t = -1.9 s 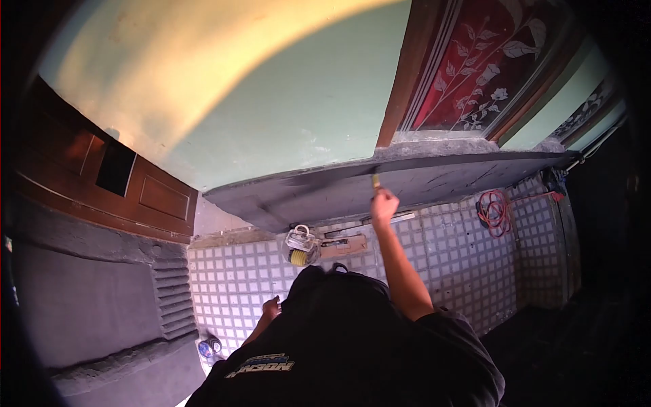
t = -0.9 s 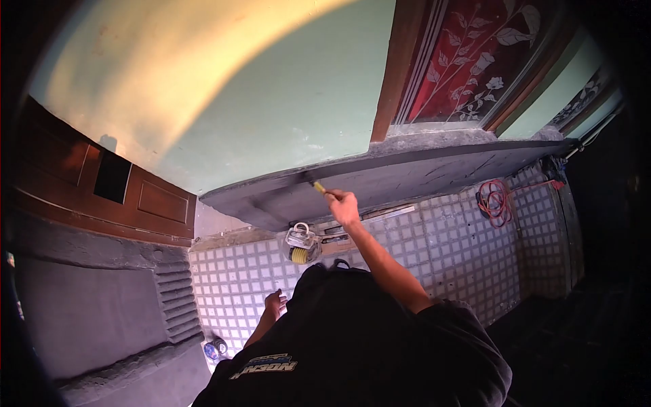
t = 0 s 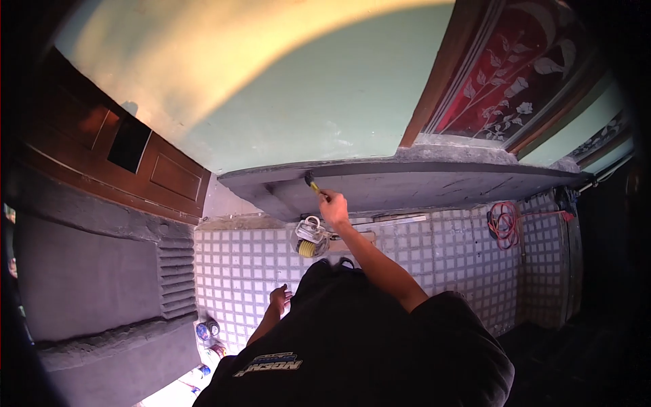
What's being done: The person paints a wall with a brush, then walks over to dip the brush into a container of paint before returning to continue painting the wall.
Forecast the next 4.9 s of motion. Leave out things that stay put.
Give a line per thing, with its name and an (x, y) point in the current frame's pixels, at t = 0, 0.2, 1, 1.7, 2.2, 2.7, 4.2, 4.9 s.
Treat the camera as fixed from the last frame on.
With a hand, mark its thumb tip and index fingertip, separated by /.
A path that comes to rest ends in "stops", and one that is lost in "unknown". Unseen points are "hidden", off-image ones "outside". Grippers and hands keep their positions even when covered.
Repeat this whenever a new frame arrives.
paintbrush with yellow band: (315, 188) (355, 182) (316, 184) (307, 189) (406, 180) (318, 186) (308, 187) (346, 181)
left hand: (283, 285)/(286, 288) (283, 283)/(286, 287) (283, 280)/(286, 284) (273, 281)/(276, 283) (263, 284)/(266, 290) (265, 271)/(268, 275) (262, 279)/(266, 283) (263, 277)/(266, 282)
right hand: (327, 195)/(326, 192) (359, 191)/(359, 188) (321, 192)/(320, 189) (320, 195)/(320, 193) (402, 188)/(403, 188) (326, 194)/(326, 191) (312, 196)/(313, 192) (346, 190)/(348, 185)

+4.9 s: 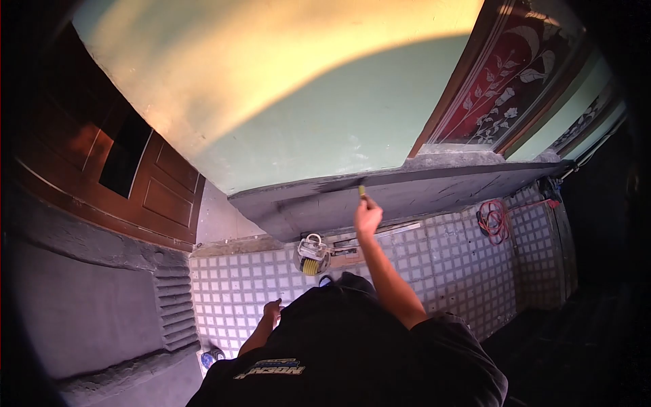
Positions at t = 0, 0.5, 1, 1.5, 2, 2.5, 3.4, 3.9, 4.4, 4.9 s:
paintbrush with yellow band: (362, 192) (389, 191) (336, 204) (422, 186) (412, 189) (380, 200) (402, 189) (423, 183) (452, 184) (388, 204)
left hand: (278, 297)/(280, 302) (277, 303)/(278, 305) (276, 294)/(280, 297) (283, 286)/(285, 291) (293, 279)/(295, 283) (299, 275)/(300, 279) (313, 282)/(314, 286) (314, 289)/(314, 293) stops
right hand: (363, 201)/(363, 197) (388, 198)/(387, 195) (350, 208)/(347, 206) (421, 193)/(417, 192) (416, 194)/(413, 193) (392, 204)/(389, 202) (410, 196)/(406, 194) (423, 191)/(421, 189) (451, 192)/(449, 190) (402, 207)/(398, 205)

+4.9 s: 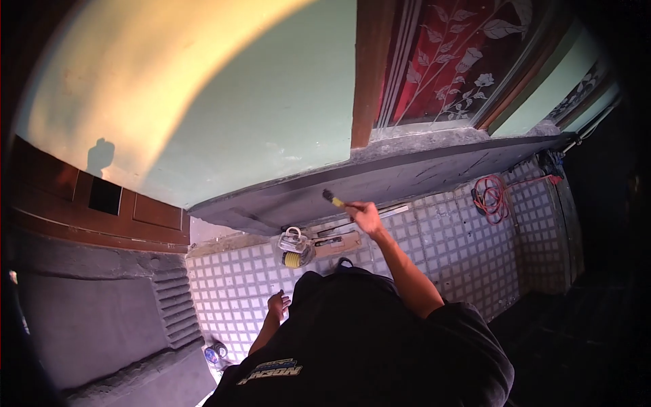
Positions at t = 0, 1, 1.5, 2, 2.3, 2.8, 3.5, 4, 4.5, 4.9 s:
paintbrush with yellow band: (338, 202) (305, 239) (390, 330) (401, 361) (412, 366) (417, 363) (453, 342) (448, 345) (438, 349) (443, 341)
left hand: (279, 291)/(283, 294) (256, 307)/(259, 309) (260, 289)/(260, 291) (321, 282)/(318, 282) (350, 288)/(346, 288) (394, 271)/(388, 273) (473, 234)/(468, 234) (480, 244)/(475, 244) (503, 262)/(498, 259) (501, 262)/(497, 258)
right hand: (353, 204)/(350, 201) (309, 245)/(310, 244) (387, 328)/(384, 332) (398, 363)/(394, 363) (409, 369)/(406, 368) (419, 360)/(409, 364) (451, 341)/(448, 340) (447, 345)/(442, 343) (439, 347)/(434, 345) (446, 337)/(442, 336)

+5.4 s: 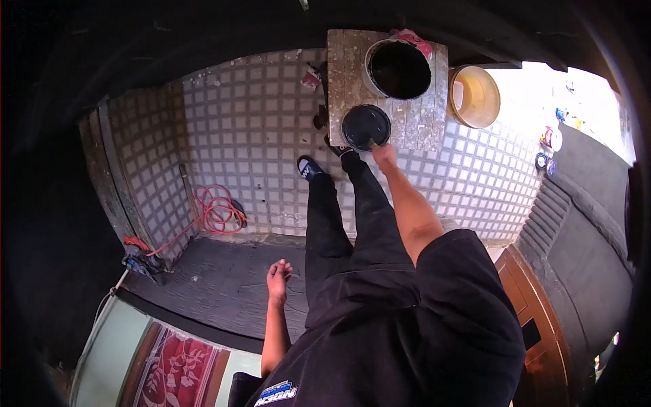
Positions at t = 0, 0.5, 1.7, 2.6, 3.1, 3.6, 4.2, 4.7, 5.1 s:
paintbrush with yellow band: (372, 143) (364, 135) (334, 286) (387, 298) (418, 316) (448, 333) (452, 342) (464, 341) (479, 341)
left hand: (280, 262)/(283, 261) (284, 262)/(288, 260) (422, 287)/(425, 280) (487, 235)/(485, 225) (492, 261)/(491, 254) (503, 264)/(502, 256) (505, 263)/(504, 257) (514, 270)/(513, 264) (524, 271)/(523, 265)
right hand: (372, 148)/(373, 149) (367, 140)/(367, 141) (339, 284)/(342, 279) (386, 298)/(385, 292) (420, 315)/(419, 310) (450, 330)/(451, 326) (455, 338)/(456, 336) (469, 337)/(469, 334) (484, 337)/(483, 335)

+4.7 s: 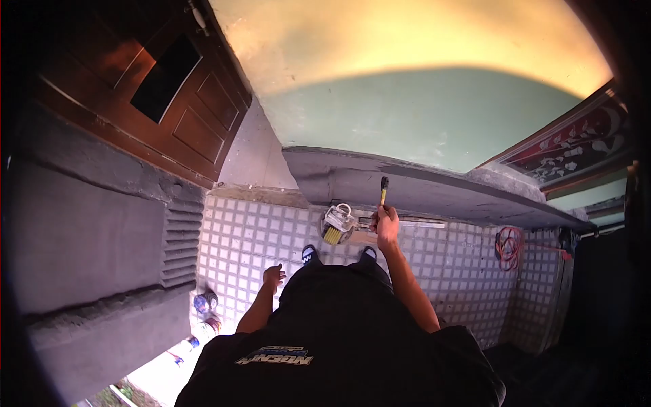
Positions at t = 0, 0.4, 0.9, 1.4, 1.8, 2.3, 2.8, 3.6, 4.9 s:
paintbrush with yellow band: (384, 194) (341, 177) (345, 177) (299, 172) (317, 171) (275, 171) (342, 177) (315, 169) (355, 176)
left hand: (279, 265)/(281, 269) (249, 256)/(251, 260) (251, 262)/(253, 265) (250, 252)/(252, 255) (251, 266)/(253, 269) (251, 252)/(254, 256) (253, 272)/(254, 275) (249, 264)/(251, 268) (252, 262)/(254, 267)
right hand: (379, 206)/(377, 207) (334, 186)/(334, 187) (343, 187)/(341, 189) (296, 181)/(297, 183) (314, 182)/(314, 185) (273, 180)/(274, 182) (337, 186)/(336, 189) (317, 180)/(316, 183) (350, 183)/(344, 184)

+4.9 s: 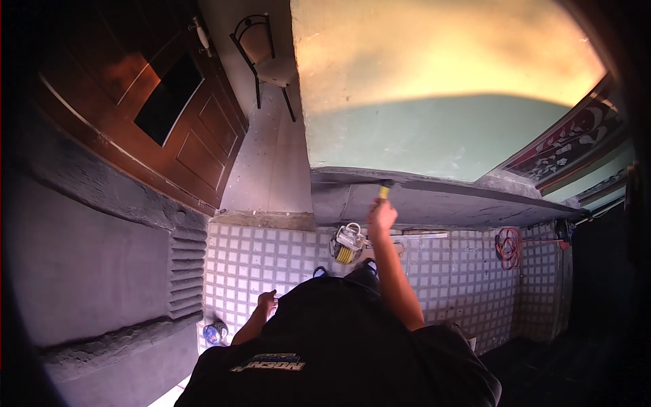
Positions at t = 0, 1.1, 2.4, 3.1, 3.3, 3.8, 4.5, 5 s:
paintbrush with yellow band: (384, 192) (352, 188) (422, 196) (396, 194) (414, 198) (337, 193) (360, 195) (426, 201)
right hand: (380, 199)/(373, 201) (354, 196)/(347, 199) (420, 204)/(413, 203) (398, 202)/(391, 204) (407, 204)/(401, 203) (343, 202)/(342, 203) (366, 204)/(366, 206) (418, 206)/(418, 210)

